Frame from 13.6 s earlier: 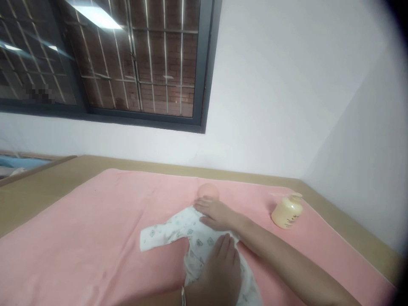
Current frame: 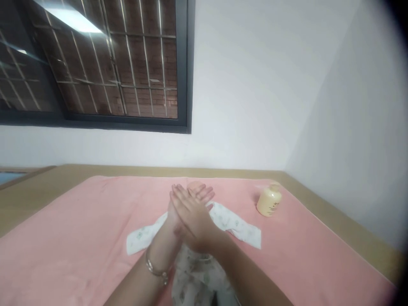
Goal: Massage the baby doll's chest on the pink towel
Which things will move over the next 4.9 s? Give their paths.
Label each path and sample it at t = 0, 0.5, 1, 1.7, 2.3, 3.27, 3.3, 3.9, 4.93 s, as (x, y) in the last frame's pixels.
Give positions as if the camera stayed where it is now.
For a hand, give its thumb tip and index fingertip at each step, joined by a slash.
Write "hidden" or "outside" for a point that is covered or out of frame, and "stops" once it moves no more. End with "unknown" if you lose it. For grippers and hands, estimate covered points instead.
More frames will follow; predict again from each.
baby doll in white patterned onesie: (199, 240) (199, 240) (194, 232) (195, 234) (200, 232) (194, 236) (194, 237) (194, 241) (200, 240)
left hand: (178, 219)/(183, 184) (167, 180)/(187, 176) (207, 258)/(213, 249) (206, 257)/(216, 248) (206, 258)/(217, 249) (204, 260)/(211, 258) (204, 260)/(211, 257) (203, 258)/(210, 258) (188, 210)/(184, 208)
right hand: (174, 226)/(172, 194) (178, 234)/(170, 207) (191, 219)/(183, 213) (183, 217)/(177, 214) (184, 217)/(177, 211) (190, 227)/(179, 222) (186, 227)/(177, 223) (185, 222)/(179, 224) (203, 196)/(207, 207)

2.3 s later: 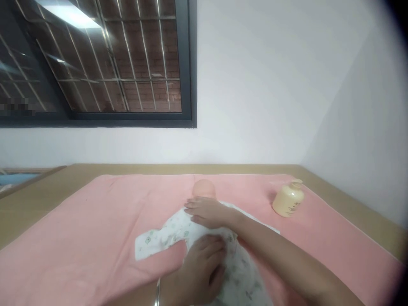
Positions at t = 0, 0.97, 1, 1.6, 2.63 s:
baby doll in white patterned onesie: (212, 240) (205, 244) (206, 245) (206, 250) (212, 245)
left hand: (221, 269)/(233, 259) (219, 271)/(226, 269) (218, 271)/(226, 267) (217, 268)/(225, 268) (197, 210)/(192, 208)
right hand: (193, 219)/(185, 211) (200, 230)/(188, 224) (196, 230)/(185, 226) (195, 225)/(188, 227) (212, 195)/(218, 206)

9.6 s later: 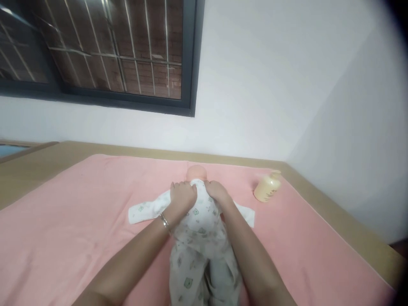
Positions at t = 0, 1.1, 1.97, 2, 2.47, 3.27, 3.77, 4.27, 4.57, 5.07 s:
left hand: (194, 185)/(188, 189) (197, 183)/(191, 188) (194, 181)/(188, 190) (194, 181)/(188, 189) (194, 181)/(188, 189) (199, 195)/(190, 186) (193, 186)/(186, 190) (196, 185)/(189, 185) (193, 181)/(189, 188) (192, 186)/(190, 191)
right hand: (205, 180)/(207, 187) (204, 180)/(205, 187) (202, 182)/(204, 189) (201, 182)/(204, 189) (201, 182)/(203, 189) (206, 180)/(207, 187) (205, 182)/(205, 188) (202, 183)/(203, 188) (198, 185)/(204, 188) (199, 185)/(203, 190)

